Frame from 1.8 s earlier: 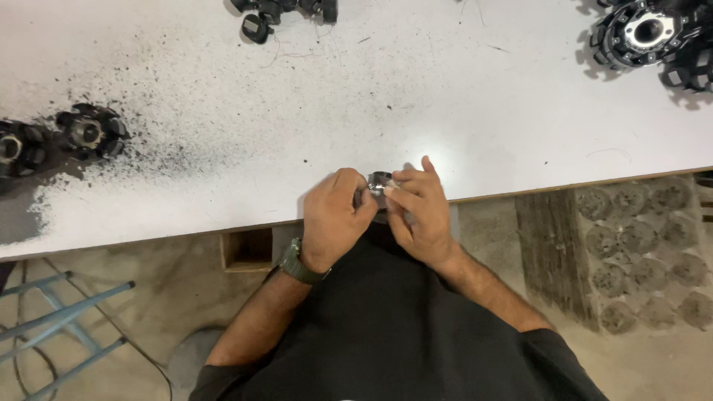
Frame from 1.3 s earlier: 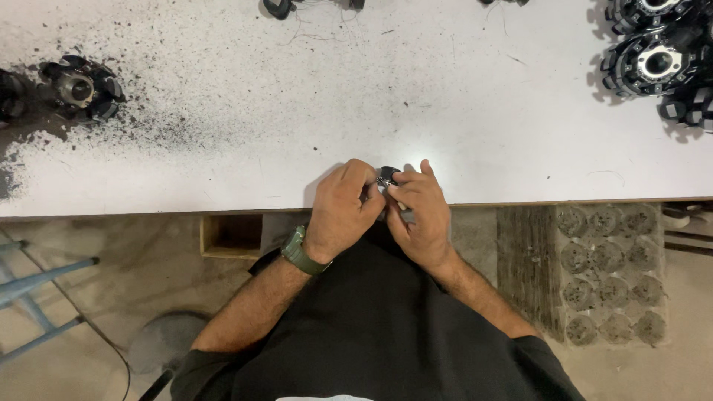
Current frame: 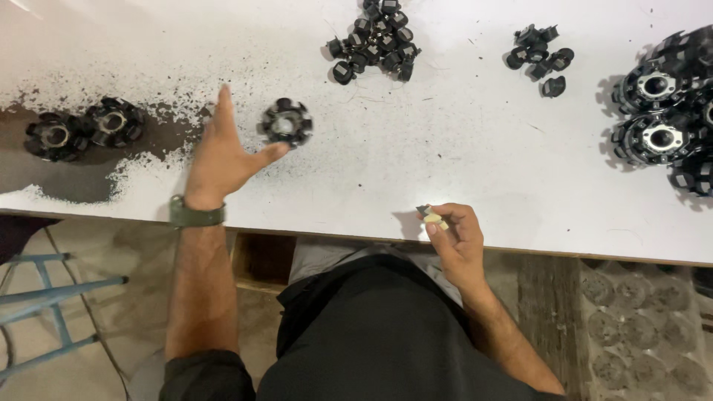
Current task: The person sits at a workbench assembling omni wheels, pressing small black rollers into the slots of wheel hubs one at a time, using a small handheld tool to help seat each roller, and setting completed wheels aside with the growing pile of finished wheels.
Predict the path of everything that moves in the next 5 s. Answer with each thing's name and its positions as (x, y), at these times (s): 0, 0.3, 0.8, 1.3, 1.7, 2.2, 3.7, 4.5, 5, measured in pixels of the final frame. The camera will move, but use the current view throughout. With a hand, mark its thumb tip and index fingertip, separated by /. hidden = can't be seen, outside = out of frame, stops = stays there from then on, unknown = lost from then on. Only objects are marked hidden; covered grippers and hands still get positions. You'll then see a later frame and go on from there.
small blade tool with cream tape: (433, 218) (463, 214) (446, 231) (439, 234) (433, 237) (432, 241) (440, 227) (437, 231) (429, 240)
black slotted wheel hub with metal center: (286, 124) (369, 136) (411, 227) (410, 225) (406, 224) (407, 223) (406, 224) (408, 230) (410, 232)
left hand: (291, 149)/(220, 78) (389, 159)/(356, 92) (422, 254)/(407, 204) (407, 228)/(407, 214) (410, 227)/(410, 216) (406, 226)/(408, 218) (398, 216)/(395, 194) (406, 214)/(408, 206) (398, 224)/(400, 213)
right hand: (431, 226)/(437, 210) (460, 221)/(469, 207) (441, 236)/(453, 222) (433, 238)/(444, 225) (426, 237)/(435, 225) (422, 238)/(427, 226) (432, 226)/(439, 217) (426, 229)/(432, 219) (418, 238)/(423, 228)

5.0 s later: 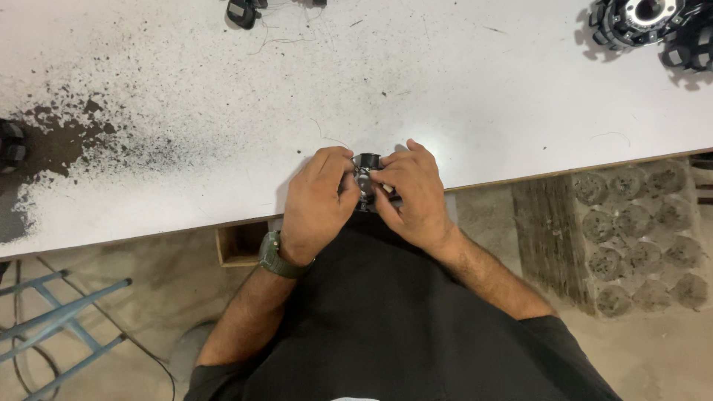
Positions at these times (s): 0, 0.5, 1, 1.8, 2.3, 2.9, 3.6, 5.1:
small blade tool with cream tape: (387, 187) (383, 191) (459, 111) (435, 133) (430, 151) (410, 171) (405, 166) (407, 184)
black slotted wheel hub with metal center: (365, 183) (367, 183) (462, 60) (501, 8) stops
black slotted wheel hub with metal center: (9, 146) (9, 146) (9, 146) (188, 95) (362, 161) (371, 172) (369, 172) (377, 172)
left hand: (348, 177)/(347, 165) (352, 182)/(350, 169) (141, 130)/(85, 120) (231, 122)/(136, 68) (377, 192)/(351, 124) (369, 160)/(357, 162) (346, 190)/(334, 189) (378, 172)/(371, 168)
right hand: (376, 187)/(377, 176) (374, 186)/(373, 179) (456, 113)/(463, 105) (431, 139)/(440, 128) (427, 156)/(435, 144) (399, 169)/(407, 157) (397, 169)/(404, 158) (398, 182)/(403, 170)

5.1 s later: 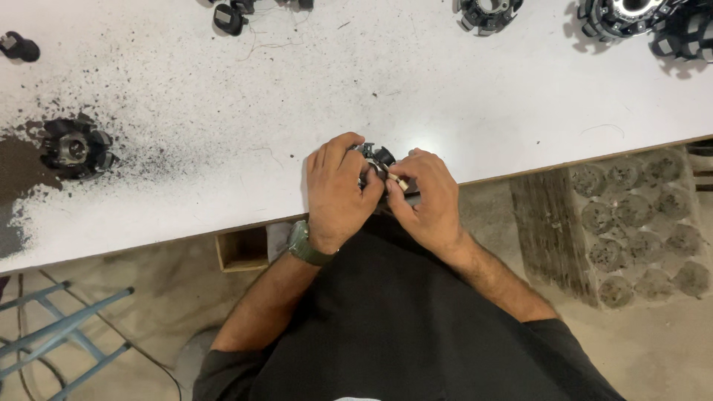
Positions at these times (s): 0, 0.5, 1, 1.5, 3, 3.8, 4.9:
small blade tool with cream tape: (400, 183) (396, 179) (400, 170) (400, 169) (399, 188) (445, 115) (405, 177)
black slotted wheel hub with metal center: (370, 172) (368, 171) (365, 172) (365, 176) (374, 181) (435, 82) (460, 53)
black slotted wheel hub with metal center: (75, 148) (75, 148) (75, 148) (75, 148) (75, 148) (75, 148) (355, 173)
left hand: (371, 172)/(364, 168) (366, 170)/(358, 169) (365, 167)/(359, 154) (360, 163)/(360, 156) (363, 181)/(359, 168) (290, 172)/(276, 161) (369, 191)/(357, 159)
right hand: (391, 181)/(396, 169) (388, 179)/(389, 169) (389, 166)/(394, 157) (389, 167)/(394, 157) (387, 183)/(391, 176) (439, 120)/(447, 109) (400, 182)/(408, 170)

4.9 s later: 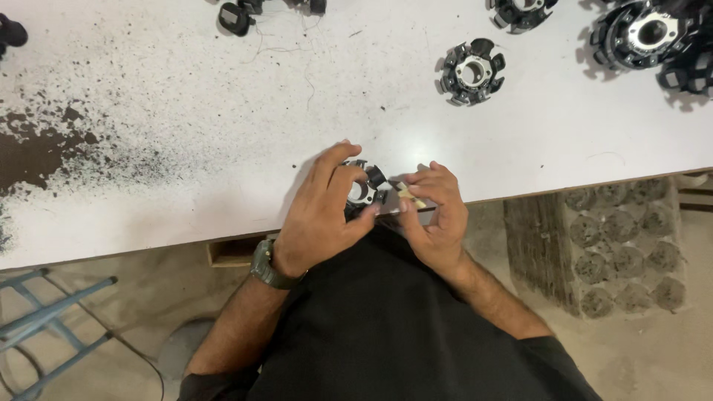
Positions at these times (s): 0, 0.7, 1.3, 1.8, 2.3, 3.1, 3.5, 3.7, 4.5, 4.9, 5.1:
small blade tool with cream tape: (408, 195) (390, 205) (392, 203) (399, 207) (404, 201) (387, 205) (386, 210) (383, 213) (514, 154) (517, 168) (613, 193)
black slotted wheel hub with metal center: (521, 7) (521, 7) (521, 7) (521, 7) (521, 7) (521, 7) (521, 7) (521, 7) (521, 7) outside (551, 113)
black slotted wheel hub with metal center: (472, 72) (472, 72) (472, 72) (472, 72) (472, 72) (472, 72) (472, 72) (472, 72) (472, 72) outside (556, 110)
black slotted wheel hub with metal center: (359, 189) (361, 192) (362, 190) (360, 197) (363, 198) (367, 198) (369, 198) (369, 198) (485, 53) outside (570, 106)
left hand: (371, 207)/(362, 175) (360, 195)/(357, 185) (364, 189)/(357, 186) (353, 182)/(343, 171) (358, 182)/(354, 175) (350, 187)/(349, 175) (347, 198)/(347, 185) (348, 199)/(348, 188) (500, 94)/(501, 13) (562, 17)/outside (550, 150)/(598, 75)
right hand: (403, 199)/(412, 189) (383, 200)/(385, 193) (384, 202)/(387, 195) (390, 202)/(395, 194) (395, 198)/(403, 189) (375, 202)/(379, 194) (373, 204)/(378, 198) (368, 201)/(372, 195) (507, 158)/(521, 153) (514, 170)/(530, 166) (614, 195)/(627, 196)

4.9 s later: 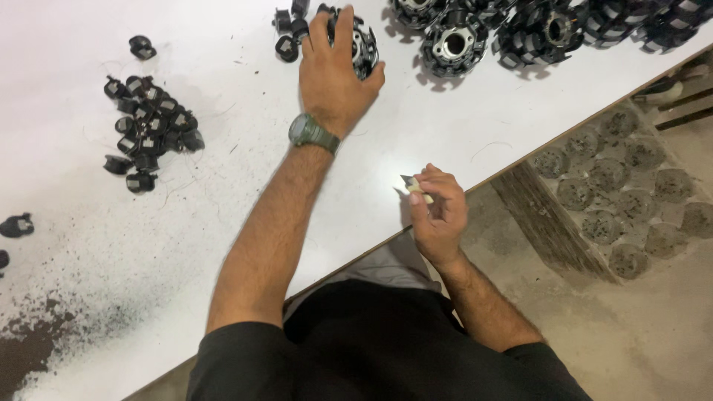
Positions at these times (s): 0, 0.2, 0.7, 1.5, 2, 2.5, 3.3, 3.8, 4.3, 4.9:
small blade tool with cream tape: (416, 188) (512, 173) (542, 154) (356, 165) (353, 185) (335, 233) (332, 249) (337, 282) (338, 283) (329, 285)
black slotted wheel hub with metal center: (351, 50) (416, 133) (492, 93) stops
black slotted wheel hub with metal center: (352, 47) (418, 130) (495, 83) stops
black slotted wheel hub with metal center: (351, 41) (419, 126) (503, 68) stops
small black roller: (3, 260) (3, 260) (3, 260) (151, 254) (243, 251) (238, 255) stops
small black roller: outside outside outside (131, 263) (221, 254) (215, 253) stops
small black roller: (17, 226) (17, 226) (17, 226) (52, 208) (273, 244) (305, 265) (307, 261) stops
left hand: (388, 57)/outside (440, 159)/(433, 89) (428, 184)/(419, 136) (58, 196)/(38, 187) (275, 259)/(257, 232) (310, 275)/(296, 255) (305, 280)/(296, 276) (303, 281)/(297, 282) (306, 278)/(301, 277) (301, 284)/(298, 281)
right hand: (415, 191)/(424, 183) (512, 175)/(527, 170) (537, 164)/(549, 160) (358, 167)/(360, 156) (356, 188)/(358, 178) (351, 248)/(335, 242) (331, 270)/(326, 263) (329, 279)/(321, 275) (330, 280)/(324, 277) (328, 280)/(315, 281)

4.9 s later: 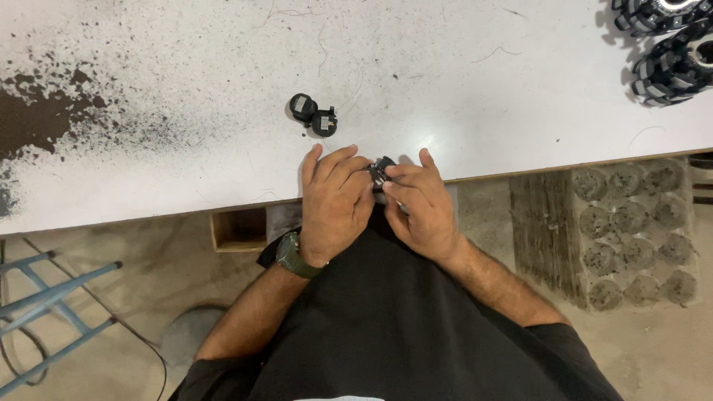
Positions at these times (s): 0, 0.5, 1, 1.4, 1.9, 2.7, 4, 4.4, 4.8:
small blade tool with cream tape: (396, 198) (400, 151) (394, 159) (394, 160) (403, 177) (395, 197) (404, 145) (403, 184) (403, 190)
small black roller: (324, 123) (324, 123) (324, 123) (324, 123) (324, 123) (324, 123) (388, 161) stops
small black roller: (381, 172) (384, 167) (380, 176) (380, 177) (382, 174) (385, 175) (529, 17) stops
left hand: (369, 184)/(370, 180) (366, 176)/(363, 166) (354, 182)/(355, 173) (369, 180)/(367, 171) (370, 179)/(361, 176) (376, 185)/(368, 181) (371, 171)/(375, 161) (371, 179)/(372, 172) (377, 178)/(378, 176)
right hand: (391, 194)/(388, 188) (385, 184)/(392, 157) (376, 190)/(386, 169) (377, 191)/(386, 169) (391, 193)/(394, 182) (390, 192)/(392, 189) (383, 174)/(395, 151) (395, 186)/(401, 175) (395, 187)/(398, 179)

